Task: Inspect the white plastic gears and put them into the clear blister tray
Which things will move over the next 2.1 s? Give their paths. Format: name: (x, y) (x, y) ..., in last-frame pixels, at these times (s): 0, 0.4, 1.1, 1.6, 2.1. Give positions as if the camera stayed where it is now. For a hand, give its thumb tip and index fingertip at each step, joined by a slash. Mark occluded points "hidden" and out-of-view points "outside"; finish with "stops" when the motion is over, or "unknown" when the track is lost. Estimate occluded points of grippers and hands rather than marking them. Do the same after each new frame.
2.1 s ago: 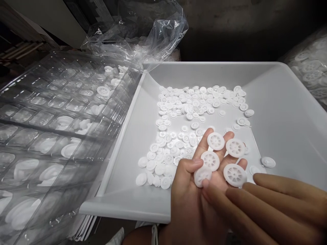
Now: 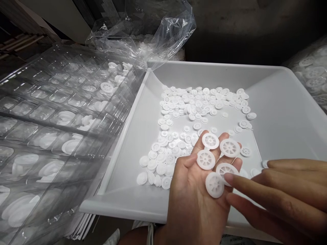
left hand: (198, 147)/(212, 131) (200, 150)/(215, 134) (201, 152)/(212, 133) (200, 150)/(215, 133) (213, 157)/(212, 135)

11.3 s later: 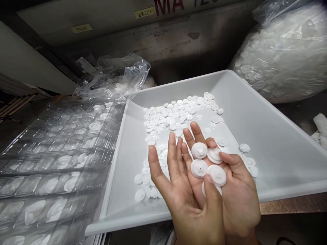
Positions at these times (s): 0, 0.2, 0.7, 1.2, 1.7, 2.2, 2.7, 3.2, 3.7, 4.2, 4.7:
handful of white plastic gears: (208, 168) (208, 168) (207, 170) (209, 169) (209, 171) (211, 170) (204, 169) (199, 168) (202, 168) (200, 164) (203, 158)
white plastic gear: (215, 155) (217, 156) (217, 156) (220, 156) (221, 157) (224, 158) hidden hidden hidden hidden hidden
left hand: (205, 164)/(150, 146) (199, 163)/(154, 146) (198, 176)/(161, 148) (208, 172)/(182, 142) (200, 180)/(185, 144) (192, 179)/(178, 148) unknown
right hand: (220, 149)/(221, 148) (222, 149)/(221, 145) (227, 147)/(215, 132) (233, 156)/(230, 137) (234, 151)/(231, 158) (236, 148)/(230, 158) unknown

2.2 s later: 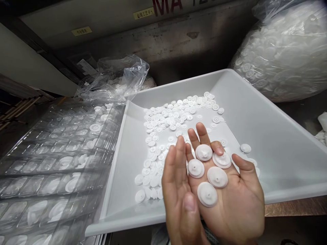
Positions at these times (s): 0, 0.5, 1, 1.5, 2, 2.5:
handful of white plastic gears: (209, 172) (203, 171) (197, 170) (201, 169) (199, 165) (203, 159)

